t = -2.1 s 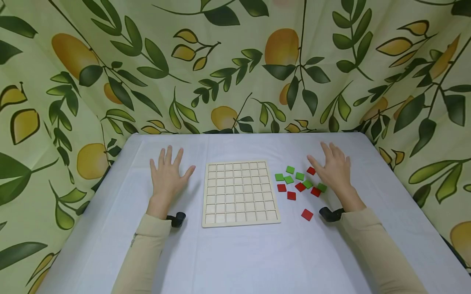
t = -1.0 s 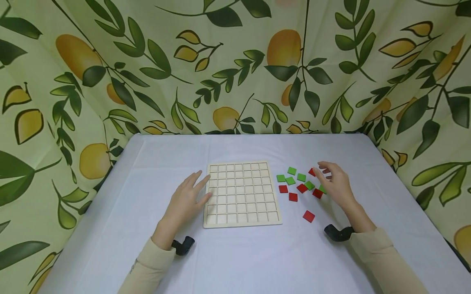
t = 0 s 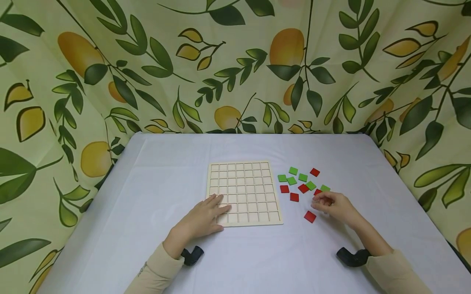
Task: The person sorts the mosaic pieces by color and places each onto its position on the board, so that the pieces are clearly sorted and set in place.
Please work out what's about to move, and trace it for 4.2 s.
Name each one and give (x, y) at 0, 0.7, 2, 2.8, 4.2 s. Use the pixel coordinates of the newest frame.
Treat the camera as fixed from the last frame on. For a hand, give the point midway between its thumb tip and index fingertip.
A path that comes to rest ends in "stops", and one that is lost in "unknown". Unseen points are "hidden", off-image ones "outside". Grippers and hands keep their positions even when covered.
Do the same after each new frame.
red square tile: (311, 216) (309, 216) (311, 213) (299, 203) (280, 193)
right hand: (316, 206) (315, 220) (318, 217) (306, 206) (287, 196)

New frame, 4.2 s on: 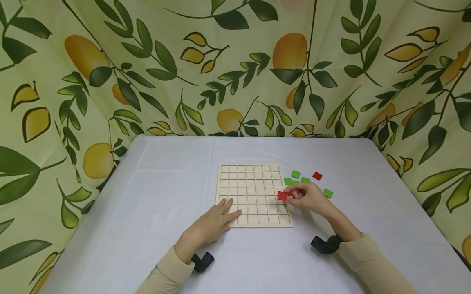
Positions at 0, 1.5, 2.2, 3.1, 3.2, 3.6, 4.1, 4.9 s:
red square tile: (283, 196) (256, 186) (245, 183) (234, 180) (233, 180) (230, 180) (228, 181) (224, 182)
right hand: (290, 199) (262, 189) (250, 186) (238, 182) (238, 181) (235, 182) (232, 183) (228, 184)

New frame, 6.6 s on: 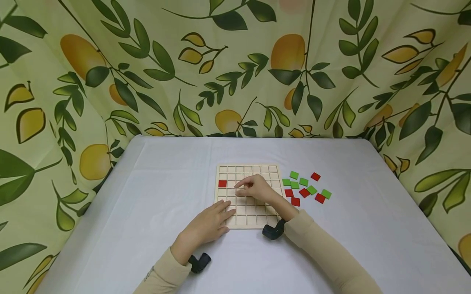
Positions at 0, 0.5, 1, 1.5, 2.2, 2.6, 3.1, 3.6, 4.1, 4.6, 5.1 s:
right hand: (237, 193) (246, 197) (261, 193) (274, 190) (293, 185) (301, 182) (313, 178) (321, 176) stops

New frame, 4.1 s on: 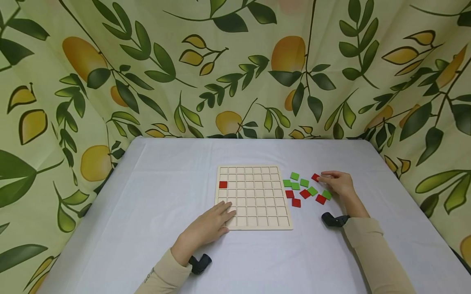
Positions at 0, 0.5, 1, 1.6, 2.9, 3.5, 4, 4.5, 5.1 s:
red square tile: (316, 177) (316, 177) (316, 176) (314, 175) (300, 175) (294, 175) (286, 177) (280, 178) (271, 180)
right hand: (325, 176) (324, 179) (324, 178) (322, 177) (308, 177) (300, 177) (293, 179) (285, 180) (277, 182)

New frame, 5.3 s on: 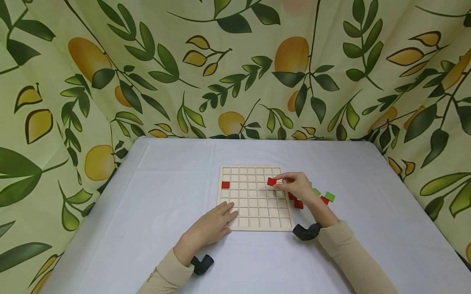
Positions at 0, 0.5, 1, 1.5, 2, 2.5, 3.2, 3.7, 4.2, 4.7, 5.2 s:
red square tile: (272, 182) (266, 183) (260, 185) (253, 185) (248, 186) (243, 184) (239, 184) (236, 185) stops
right hand: (277, 184) (271, 186) (265, 187) (258, 187) (252, 188) (247, 186) (242, 186) stops

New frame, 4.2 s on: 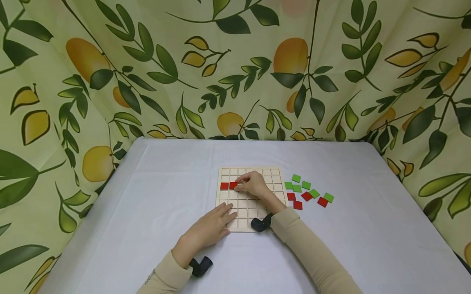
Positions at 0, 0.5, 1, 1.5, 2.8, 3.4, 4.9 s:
right hand: (236, 187) (236, 187) (238, 187) (241, 187) (257, 192) (268, 194) (294, 202)

